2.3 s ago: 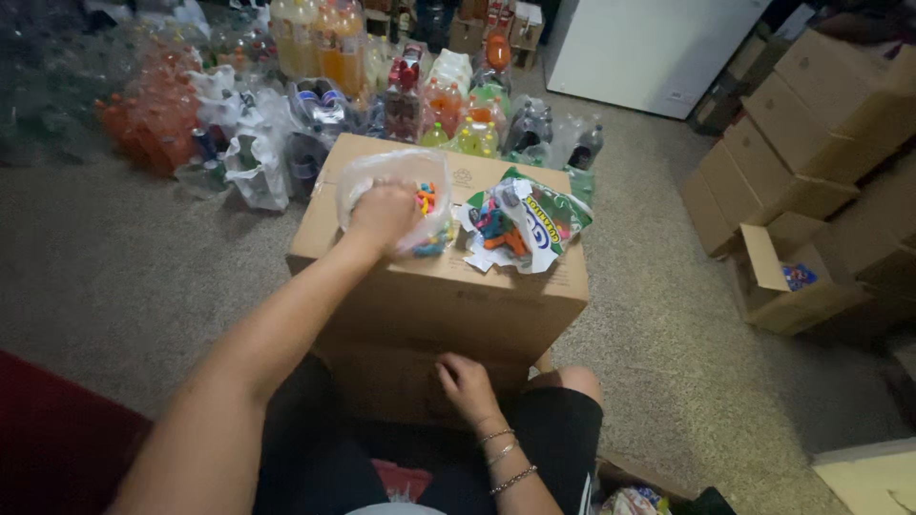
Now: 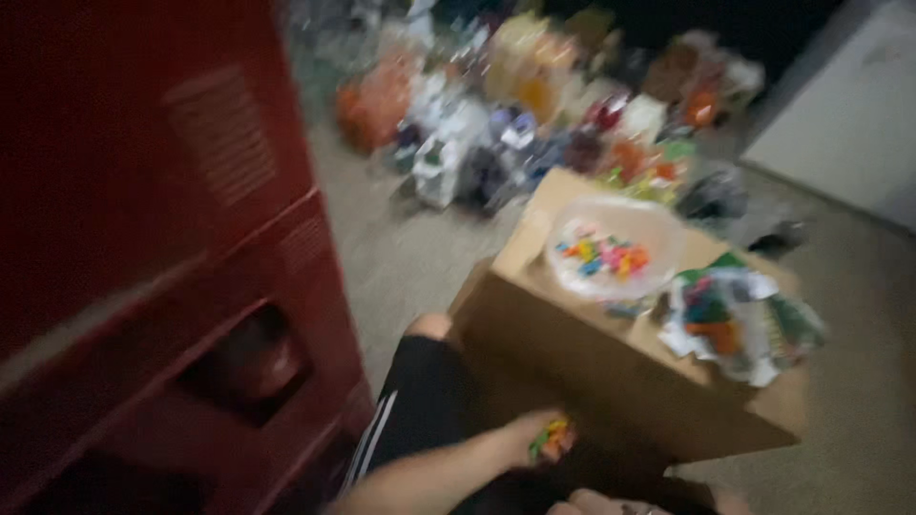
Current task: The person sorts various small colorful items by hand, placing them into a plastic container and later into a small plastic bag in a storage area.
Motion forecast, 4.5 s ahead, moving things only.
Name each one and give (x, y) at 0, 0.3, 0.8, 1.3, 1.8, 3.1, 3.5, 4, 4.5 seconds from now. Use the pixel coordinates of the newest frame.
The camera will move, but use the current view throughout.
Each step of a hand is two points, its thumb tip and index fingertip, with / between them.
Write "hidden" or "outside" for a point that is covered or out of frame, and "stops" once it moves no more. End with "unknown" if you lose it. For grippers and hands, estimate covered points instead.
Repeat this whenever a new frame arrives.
handful of yellow and orange balloons: (551, 438) (574, 460) (560, 432) (558, 428) (609, 344) (602, 379) (592, 372) (589, 373) (596, 384)
small orange balloon: hidden hidden hidden hidden (605, 360) (603, 394) (655, 365) hidden hidden
left hand: (565, 411)/(570, 429) (594, 442)/(595, 447) (566, 405)/(567, 413) (563, 404)/(570, 411) (612, 316)/(623, 316) (608, 353)/(613, 361) (600, 346)/(610, 353) (600, 350)/(606, 356) (610, 359)/(617, 367)

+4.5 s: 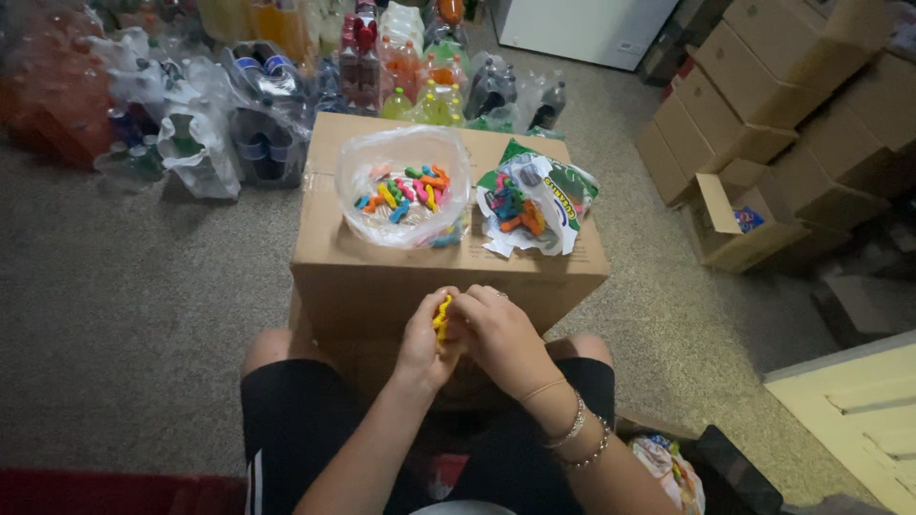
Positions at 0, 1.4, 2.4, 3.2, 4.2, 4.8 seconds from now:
small orange balloon: hidden hidden (441, 304) (476, 276) hidden hidden
left hand: (445, 289)/(454, 293) (446, 284)/(460, 290) (433, 279)/(460, 295) (435, 276)/(480, 300) (442, 279)/(479, 297) (451, 302)/(469, 298)
right hand: (456, 326)/(456, 321) (458, 306)/(449, 297) (505, 221)/(504, 223) (489, 290)/(490, 290) (461, 329)/(446, 323) (495, 294)/(491, 292)

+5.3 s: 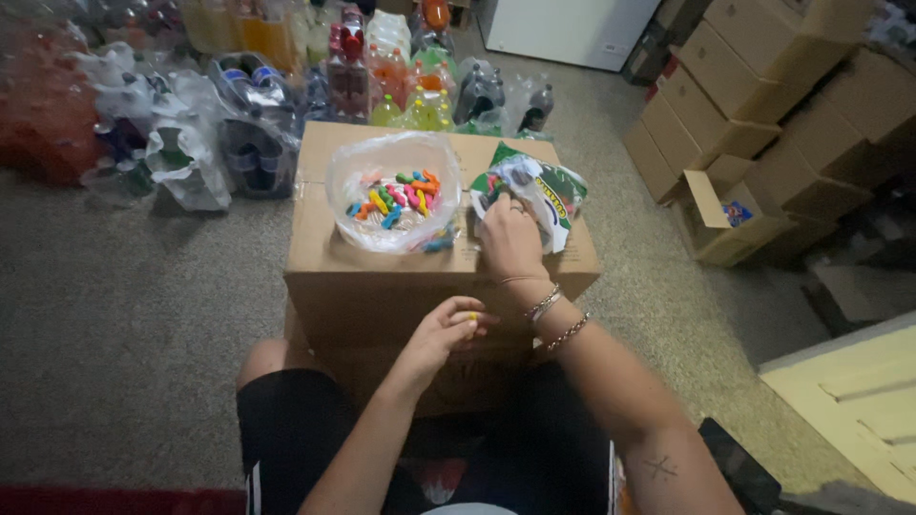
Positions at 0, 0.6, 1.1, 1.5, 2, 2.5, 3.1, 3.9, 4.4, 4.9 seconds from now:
clear plastic bag of balloons: (394, 192) (394, 192) (394, 192) (394, 192) (394, 192) (394, 192) (430, 203) (409, 198) (400, 196) (400, 197)
left hand: (476, 325)/(483, 306) (499, 310)/(500, 307) (554, 222)/(561, 218) (510, 226)/(525, 217) (445, 206)/(457, 196) (429, 196)/(412, 191) (463, 238)/(442, 183) (451, 223)/(414, 171) (433, 218)/(424, 182) (435, 213)/(423, 197)
right hand: (496, 222)/(502, 213) (523, 349)/(508, 338) (481, 374)/(484, 378) (491, 370)/(486, 367) (483, 373)/(474, 369) (482, 372)/(474, 371) (472, 259)/(487, 241) (467, 207)/(466, 197) (456, 209)/(460, 197) (448, 210)/(456, 197)

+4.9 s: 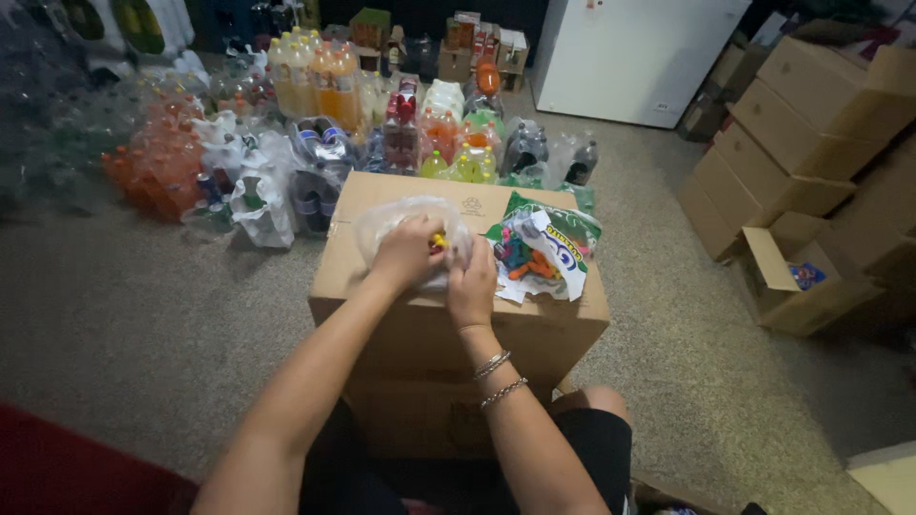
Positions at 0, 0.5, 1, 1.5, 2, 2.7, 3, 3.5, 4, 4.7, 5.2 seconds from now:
clear plastic bag of balloons: (412, 237) (404, 228) (405, 215) (417, 215) (409, 218) stops
handful of multicolored balloons: (437, 242) (418, 214) (420, 207) (411, 212) (427, 350) (436, 380) (433, 370) (451, 340) (435, 344) (419, 352) (420, 350)
left hand: (447, 254)/(438, 239) (436, 199)/(434, 208) (422, 182)/(427, 188) (413, 181)/(414, 195) (424, 306)/(441, 323) (438, 343)/(463, 350) (434, 334)/(459, 337) (451, 306)/(475, 308) (425, 305)/(441, 311) (408, 317)/(421, 318) (409, 318)/(422, 318)
right hand: (455, 251)/(463, 240) (435, 253)/(455, 219) (424, 260)/(431, 234) (428, 263)/(442, 226) (454, 355)/(463, 327) (456, 370)/(454, 359) (515, 257)/(518, 266) (495, 286)/(495, 279) (450, 341)/(457, 326) (514, 288)/(511, 288) (497, 324)/(488, 302)

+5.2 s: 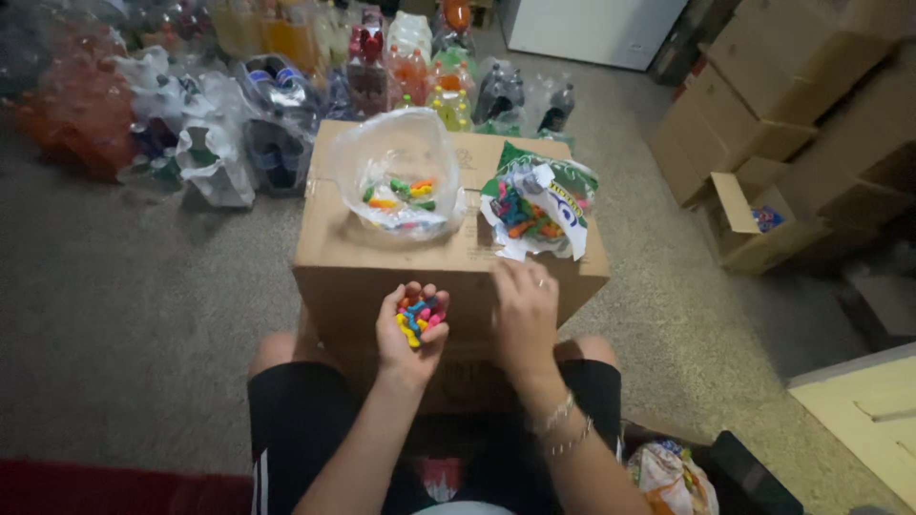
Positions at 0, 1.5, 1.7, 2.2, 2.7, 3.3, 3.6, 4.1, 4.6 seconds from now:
handful of multicolored balloons: (418, 319) (435, 326) (433, 325) (432, 326) (438, 326) (439, 328) (439, 323) (436, 323) (430, 320)
left hand: (404, 286)/(419, 285) (431, 292)/(444, 297) (429, 293)/(442, 298) (432, 290)/(444, 300) (434, 290)/(446, 301) (434, 290)/(446, 300) (433, 289)/(447, 295) (427, 288)/(442, 295) (419, 288)/(434, 293)
right hand: (502, 290)/(491, 267) (523, 224)/(528, 230) (527, 221)/(529, 227) (442, 335)/(437, 323) (475, 306)/(474, 297) (525, 231)/(527, 223) (482, 321)/(474, 298) (447, 335)/(446, 328) (524, 222)/(523, 221)

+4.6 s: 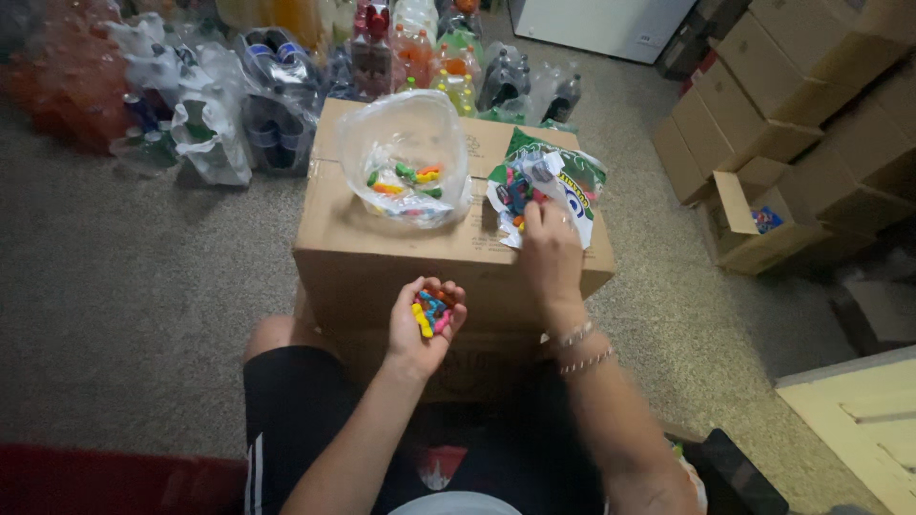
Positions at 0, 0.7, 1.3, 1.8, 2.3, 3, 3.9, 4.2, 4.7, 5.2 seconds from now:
small blue balloon: hidden hidden hidden hidden hidden (436, 301) (443, 303) (453, 309) (528, 218) hidden
left hand: (422, 279)/(437, 285) (426, 276)/(444, 277) (425, 276)/(441, 286) (423, 274)/(440, 282) (431, 276)/(451, 279) (427, 275)/(447, 278) (435, 277)/(459, 275) (446, 283)/(478, 275) (437, 281)/(468, 276) (439, 281)/(470, 276)
right hand: (532, 216)/(532, 215) (452, 327)/(445, 319) (523, 247)/(522, 241) (521, 202)/(521, 203) (454, 321)/(443, 301) (529, 237)/(532, 240) (480, 324)/(473, 305) (458, 323)/(460, 311) (537, 236)/(541, 238) (519, 188)/(517, 188)

